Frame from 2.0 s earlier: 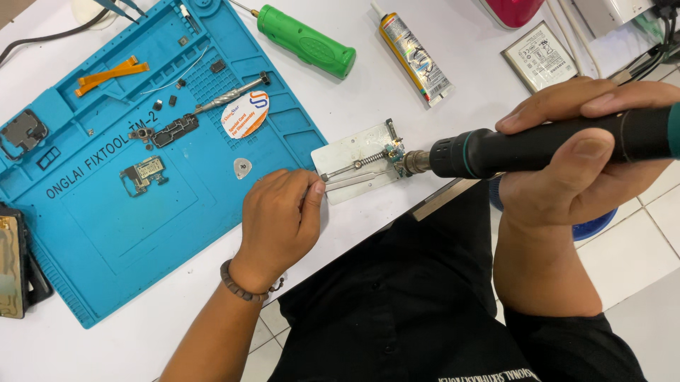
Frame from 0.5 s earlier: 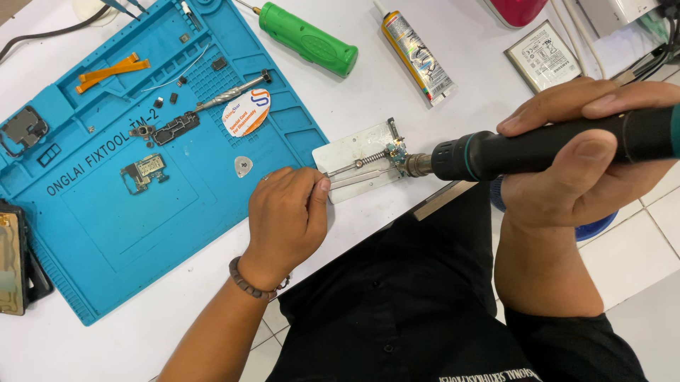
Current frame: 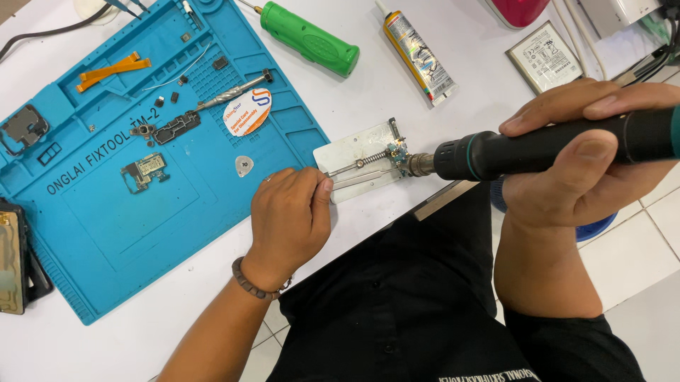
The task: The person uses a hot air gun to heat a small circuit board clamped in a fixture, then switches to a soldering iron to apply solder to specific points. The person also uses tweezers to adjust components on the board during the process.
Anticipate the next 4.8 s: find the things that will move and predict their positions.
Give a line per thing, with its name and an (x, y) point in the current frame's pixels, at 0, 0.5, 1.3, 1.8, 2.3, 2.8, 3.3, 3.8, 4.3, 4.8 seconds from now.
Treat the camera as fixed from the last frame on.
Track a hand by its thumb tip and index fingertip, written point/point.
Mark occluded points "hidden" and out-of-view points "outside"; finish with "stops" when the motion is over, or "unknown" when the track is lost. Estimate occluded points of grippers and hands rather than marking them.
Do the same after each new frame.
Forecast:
black and teal hot air gun: (546, 146) (546, 145) (540, 147) (539, 145) (535, 144) (535, 143) (533, 143) (532, 145) (535, 144) (538, 146)
right hand: (603, 129)/(592, 104) (602, 123)/(589, 100) (598, 126)/(583, 103) (596, 124)/(585, 103) (592, 117)/(578, 97) (590, 119)/(576, 97) (589, 118)/(578, 96) (587, 119)/(576, 97) (590, 121)/(576, 98) (597, 123)/(582, 100)

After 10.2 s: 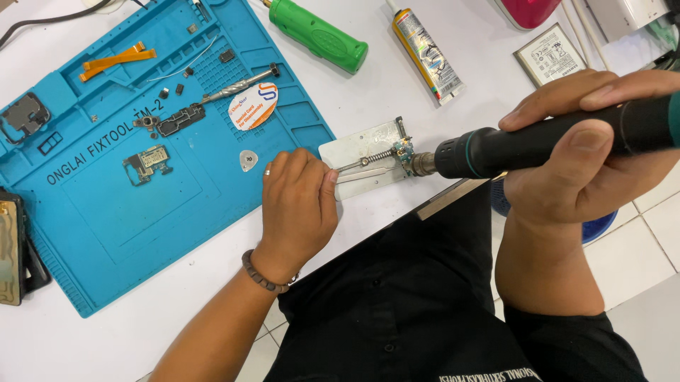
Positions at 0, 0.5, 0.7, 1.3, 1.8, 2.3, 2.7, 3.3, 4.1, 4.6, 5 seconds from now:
black and teal hot air gun: (544, 142) (541, 143) (543, 139) (544, 141) (538, 143) (539, 142) (542, 140) (644, 170) (655, 211) outside outside
silver metal tweezers: (340, 179) (340, 179) (341, 179) (340, 179) (340, 179) (341, 179) (339, 179) (261, 143) (274, 155) stops
left hand: (328, 171)/(323, 185) (329, 170)/(324, 185) (329, 170)/(324, 185) (329, 170)/(324, 185) (328, 171)/(325, 185) (330, 170)/(324, 185) (328, 171)/(323, 186) (230, 145)/(232, 154) (670, 219)/outside outside outside
right hand: (600, 117)/(587, 96) (597, 116)/(582, 96) (602, 111)/(591, 95) (600, 115)/(585, 95) (592, 117)/(581, 95) (594, 118)/(582, 95) (604, 112)/(588, 93) outside/(672, 127) outside outside outside

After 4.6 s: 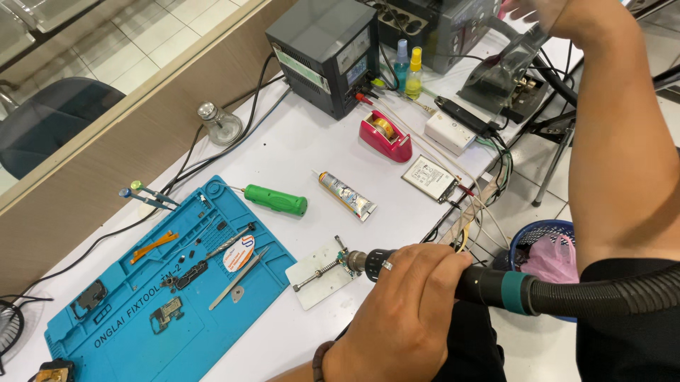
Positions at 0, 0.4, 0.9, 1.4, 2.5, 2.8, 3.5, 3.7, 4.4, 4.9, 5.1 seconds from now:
left hand: (443, 280)/(465, 257) (450, 275)/(466, 260) (458, 263)/(470, 257) (452, 271)/(466, 260) (449, 268)/(469, 261) (453, 268)/(471, 261) (460, 270)/(470, 263) (458, 269)/(472, 263) (458, 270)/(472, 264) stops
right hand: (518, 15)/(501, 12) (473, 46)/(455, 52) (473, 42)/(457, 53) (470, 38)/(460, 52) stops

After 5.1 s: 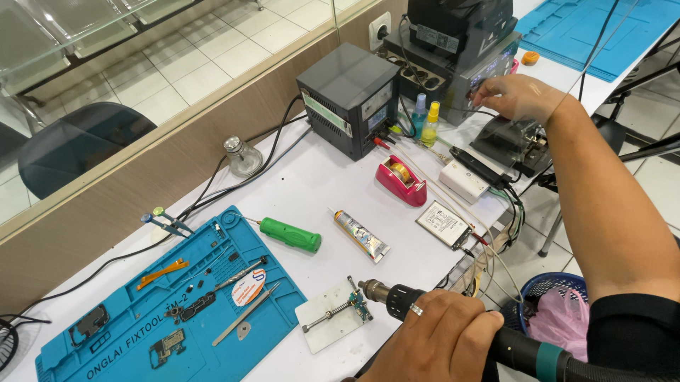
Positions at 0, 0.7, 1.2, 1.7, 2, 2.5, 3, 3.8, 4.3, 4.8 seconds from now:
black and teal hot air gun: (457, 323) (458, 325) (458, 324) (459, 327) (457, 325) (460, 329) (468, 341) (412, 277) (410, 277) (404, 277)
silver metal tweezers: (246, 314) (246, 314) (246, 314) (246, 314) (246, 314) (246, 314) (246, 314) (248, 307) (240, 317) (280, 321)
left hand: (480, 329)/(497, 318) (483, 327)/(496, 322) (478, 329)/(493, 322) (486, 324)/(497, 320) (476, 329)/(495, 319) (484, 329)/(503, 323) (446, 381)/(459, 333) (233, 325)/(229, 314) (211, 341)/(225, 311) (267, 329)/(262, 337)
right hand: (484, 101)/(475, 106) (481, 100)/(477, 105) (483, 99)/(476, 106) (487, 101)/(476, 107) (500, 87)/(483, 92) (569, 170)/(560, 144) (527, 381)/(497, 310) (431, 263)/(435, 250) (430, 265)/(434, 254) (411, 261)/(419, 251)

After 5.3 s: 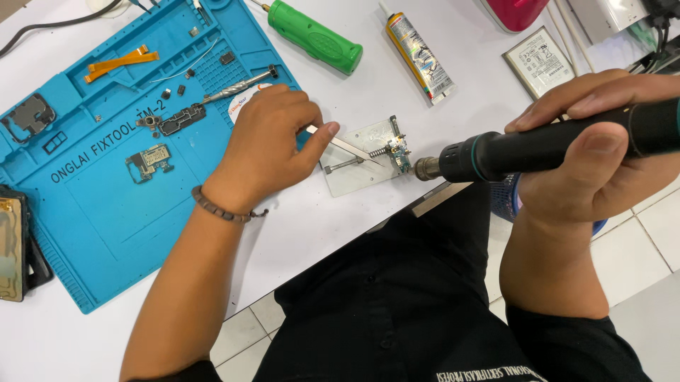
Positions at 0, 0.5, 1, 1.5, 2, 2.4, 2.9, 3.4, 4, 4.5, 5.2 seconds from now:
black and teal hot air gun: (550, 146) (544, 145) (528, 137) (525, 138) (522, 139) (518, 140) (518, 137) (514, 138) stops
silver metal tweezers: (335, 142) (349, 133) stops
left hand: (335, 126)/(314, 142) (352, 119)/(332, 131) (354, 121)/(337, 132) stops
right hand: (615, 121)/(579, 105) (601, 123)/(575, 106) (593, 116)/(566, 101) (588, 120)/(565, 103) (584, 114)/(562, 100) (575, 116)/(558, 100) (575, 115)/(556, 100) (567, 118)/(552, 101) (567, 112)/(549, 99) (560, 117)/(547, 100) (565, 120)/(551, 103)

